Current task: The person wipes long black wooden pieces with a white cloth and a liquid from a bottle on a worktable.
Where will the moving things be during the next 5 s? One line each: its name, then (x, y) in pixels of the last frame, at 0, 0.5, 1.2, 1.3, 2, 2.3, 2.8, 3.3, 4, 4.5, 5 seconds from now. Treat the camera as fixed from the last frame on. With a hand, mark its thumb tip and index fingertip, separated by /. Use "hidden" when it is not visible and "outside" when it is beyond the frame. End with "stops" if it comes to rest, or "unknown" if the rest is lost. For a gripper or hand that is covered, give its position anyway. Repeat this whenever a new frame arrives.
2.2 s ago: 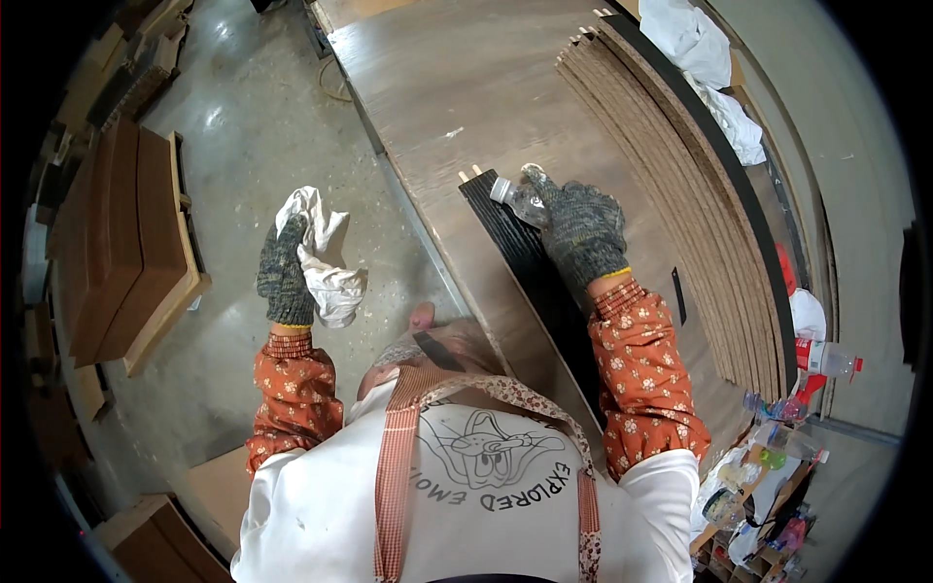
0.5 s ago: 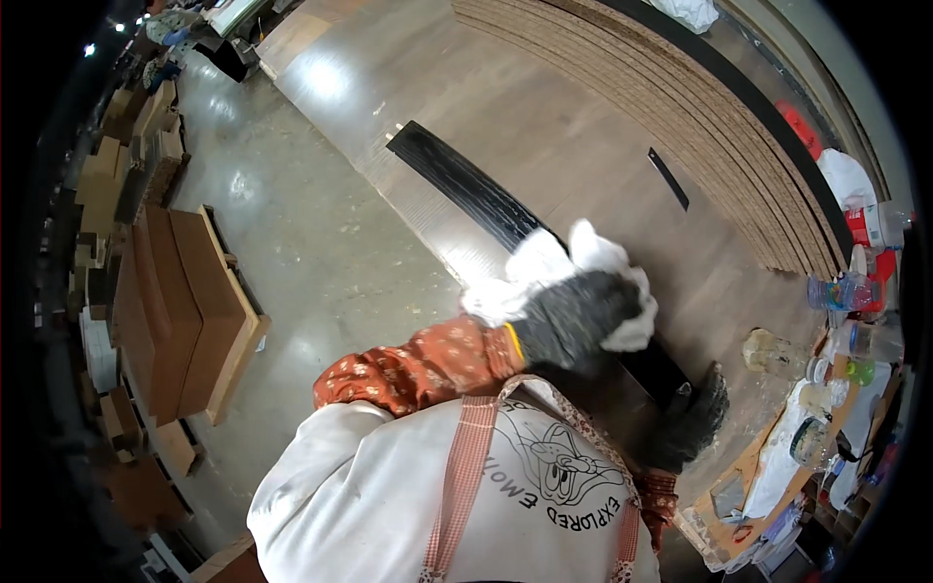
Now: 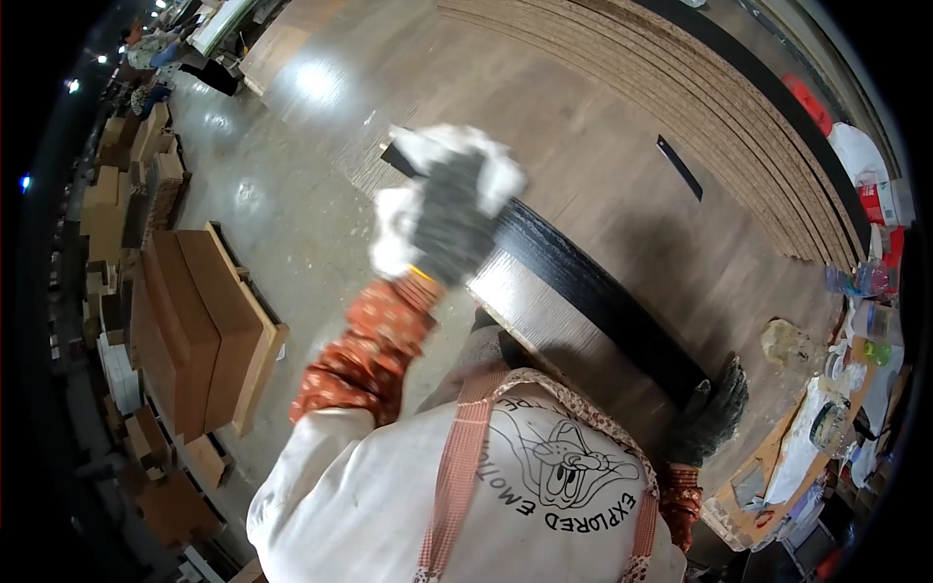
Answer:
white cloth: (445, 189) (401, 175) (374, 172) (380, 171) (390, 167) (394, 169) (429, 183) (381, 162) (483, 210) (427, 149) (476, 216)
clear bottle with white cap: (795, 347) (795, 347) (795, 347) (797, 344) (526, 180) (518, 167) (621, 152) (628, 153) stops
long black wooden plank: (561, 265) (572, 276) (585, 267) (587, 266) (556, 240) (547, 228) (558, 253) (560, 255) (563, 249) (554, 227) (560, 234)
left hand: (476, 192)/(481, 157) (448, 174)/(455, 137) (396, 153)/(382, 128) (391, 159)/(382, 129) (403, 153)/(389, 132) (404, 159)/(391, 134) (484, 207)/(486, 169) (426, 172)/(423, 142) (522, 235)/(511, 224) (387, 177)/(389, 157) (432, 136)/(454, 126)
right hand: (709, 380)/(734, 358) (704, 377)/(735, 357) (786, 358)/(819, 372) (790, 327)/(827, 340) (552, 185)/(533, 141) (546, 170)/(516, 137) (601, 161)/(639, 119) (586, 305)/(627, 252) (598, 304)/(634, 260) (583, 288)/(651, 239) (503, 244)/(543, 206)

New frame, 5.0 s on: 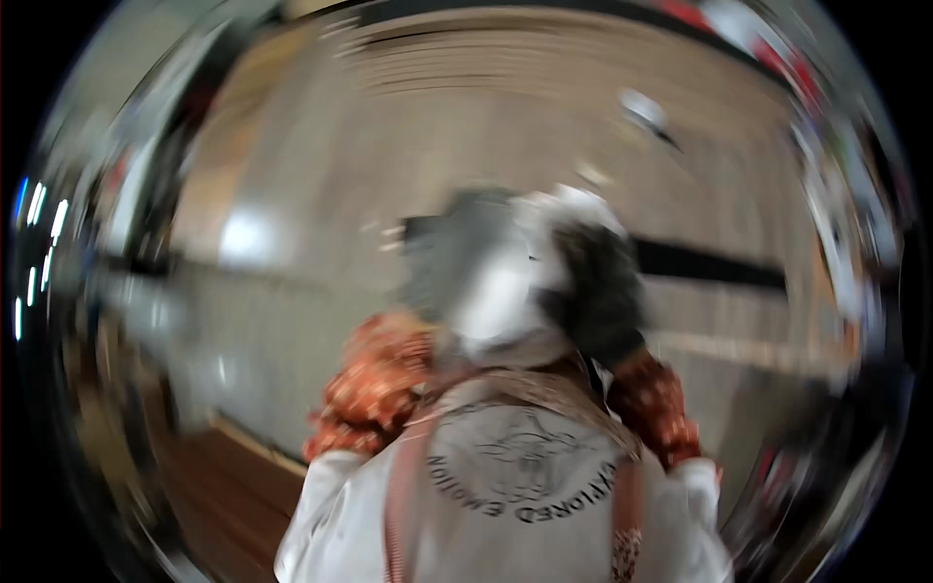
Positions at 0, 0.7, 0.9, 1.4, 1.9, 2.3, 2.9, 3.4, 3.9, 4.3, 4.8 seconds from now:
white cloth: (525, 274) (646, 286) (625, 282) (789, 356) (715, 311) (719, 317) (733, 328) (740, 323) (712, 306) (711, 315) (709, 323)
clear bottle with white cap: (615, 143) (615, 143) (615, 143) (615, 143) (618, 168) (665, 241) (639, 235) (769, 281) (776, 221) (767, 197) (781, 208)
long black wooden plank: (598, 252) (625, 275) (628, 278) (649, 275) (655, 277) (656, 279) (653, 273) (661, 276) (636, 264) (647, 278) (618, 278)
left hand: (452, 217)/(465, 199) (479, 220)/(474, 200) (475, 221)/(470, 204) (565, 189)/(565, 139) (620, 195)/(627, 141) (639, 242)/(670, 225) (609, 239)/(633, 207) (741, 273)/(757, 263) (751, 242)/(759, 216) (753, 201)/(760, 192) (651, 203)/(654, 152)
right hand: (552, 288)/(572, 235) (681, 279)/(706, 251) (651, 283)/(671, 246) (822, 347)/(844, 320) (708, 317)/(741, 289) (723, 319)/(747, 302) (736, 336)/(757, 322) (726, 337)/(753, 311) (696, 325)/(721, 299) (701, 330)/(727, 308) (716, 333)/(732, 310)

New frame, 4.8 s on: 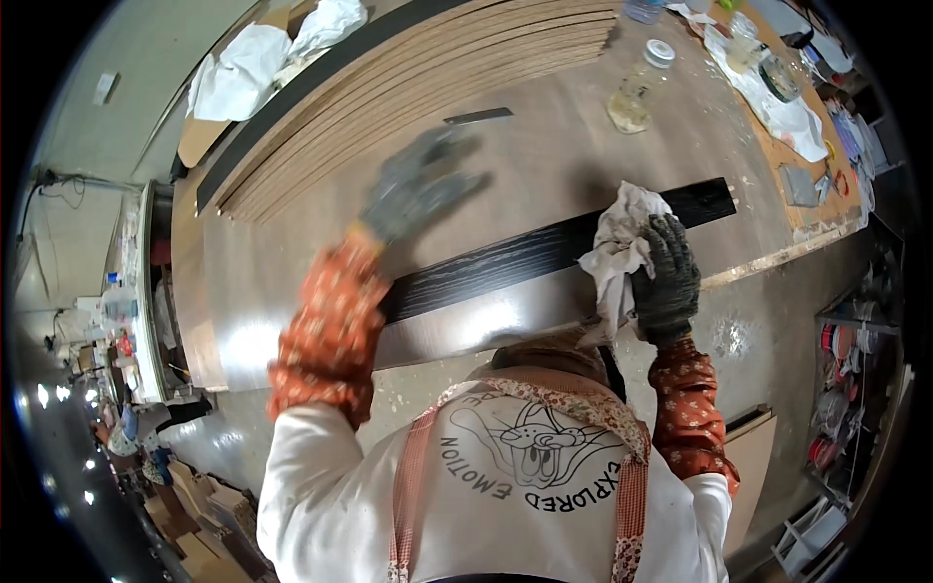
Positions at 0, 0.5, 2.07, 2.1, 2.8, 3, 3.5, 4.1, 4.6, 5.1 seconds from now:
white cloth: (622, 255) (462, 283) (666, 209) (663, 208) (612, 262) (644, 256) (748, 221) (666, 207) (507, 265) (441, 286)
long black wooden plank: (525, 255) (518, 256) (527, 248) (527, 248) (522, 260) (519, 261) (515, 245) (507, 243) (493, 257) (497, 256)
left hand: (471, 193)/(457, 140) (392, 297)/(375, 277) (380, 298)/(373, 279) (377, 297)/(370, 278) (365, 297)/(361, 281) (366, 296)/(360, 281) (376, 306)/(362, 287) (391, 312)/(365, 286) (393, 313)/(367, 289) (400, 312)/(374, 285)
right hand: (638, 260)/(642, 228) (476, 293)/(483, 235) (676, 168)/(700, 144) (674, 174)/(699, 149) (627, 260)/(639, 214) (656, 241)/(669, 205) (786, 189)/(793, 164) (665, 158)/(674, 137) (530, 263)/(511, 233) (466, 321)/(445, 276)

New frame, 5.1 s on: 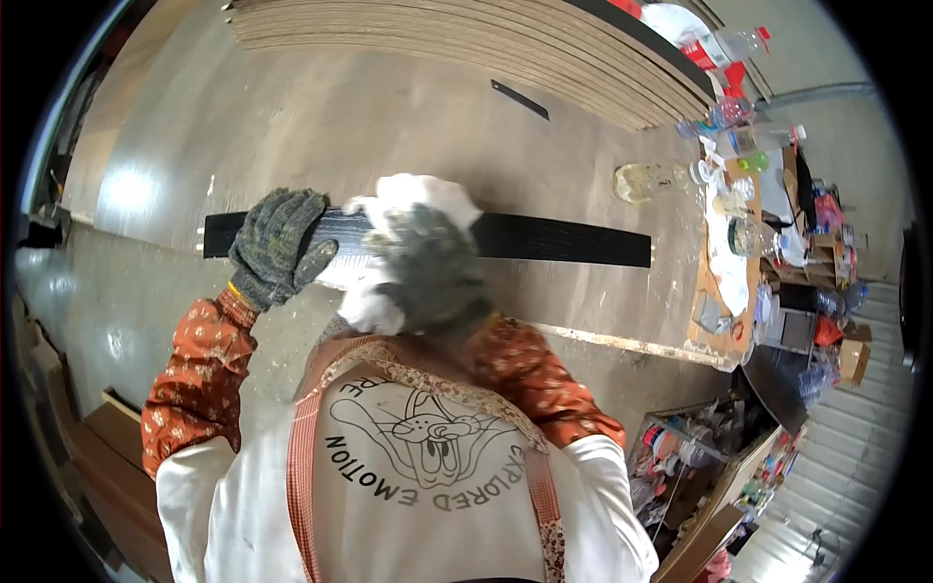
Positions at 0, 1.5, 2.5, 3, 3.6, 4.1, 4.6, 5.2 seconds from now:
white cloth: (408, 245) (666, 307) stops
long black wooden plank: (434, 233) (357, 277) (317, 273) (348, 287) (351, 292) (350, 307) (324, 315) (327, 317)
thin dark scraper blade: (520, 99) (532, 100) (419, 242) (371, 169) (368, 153) (383, 121) (314, 268) hidden
left hand: (327, 240)/(319, 197) (225, 345)/(214, 301) (318, 433)/(271, 410) (367, 429)/(311, 425) (375, 433)/(315, 428) (378, 443)/(315, 435) (355, 425)/(298, 411) (365, 442)/(316, 428)
right hand: (390, 286)/(395, 229) (555, 116)/(560, 98) (429, 254)/(413, 235) (393, 168)/(365, 140) (396, 159)/(368, 132) (394, 134)/(377, 115) (331, 288)/(331, 277) (339, 185)/(322, 173)

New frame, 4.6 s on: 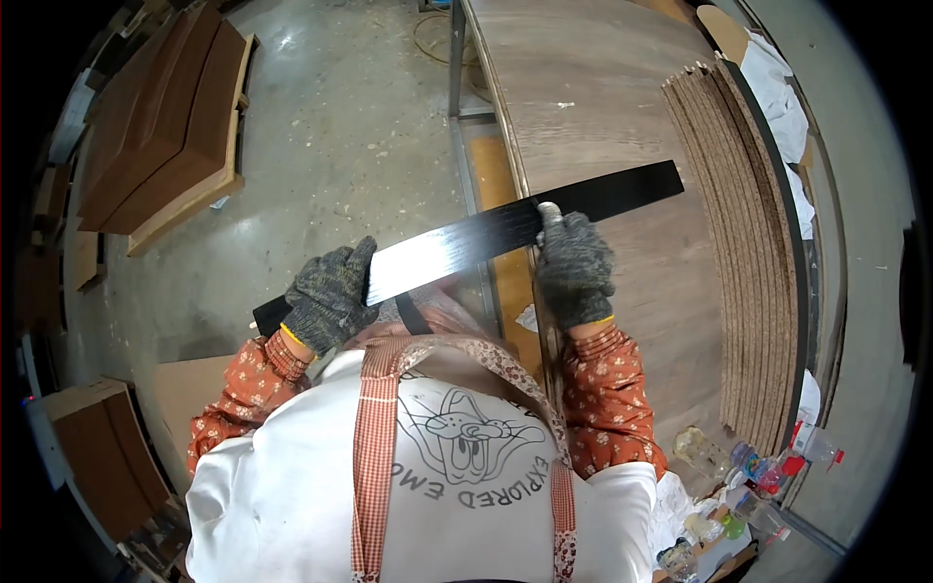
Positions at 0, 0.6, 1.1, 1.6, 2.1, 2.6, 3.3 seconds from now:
long black wooden plank: (474, 239) (475, 243) (470, 223) (472, 209) (473, 183) (586, 244) (597, 254)
thin dark scraper blade: (541, 217) hidden hidden hidden (660, 239) (651, 425) hidden
left hand: (372, 308)/(367, 242) (362, 325)/(354, 267) (349, 332)/(348, 314) (316, 246)/(321, 244) (317, 169)/(343, 136) (576, 171)/(593, 161) (498, 34)/(510, 29)
right hand: (527, 239)/(535, 236) (607, 213)/(610, 195) (489, 223)/(495, 213) (566, 167)/(576, 164) (649, 245)/(660, 237) (642, 423)/(651, 424) (519, 84)/(527, 82)

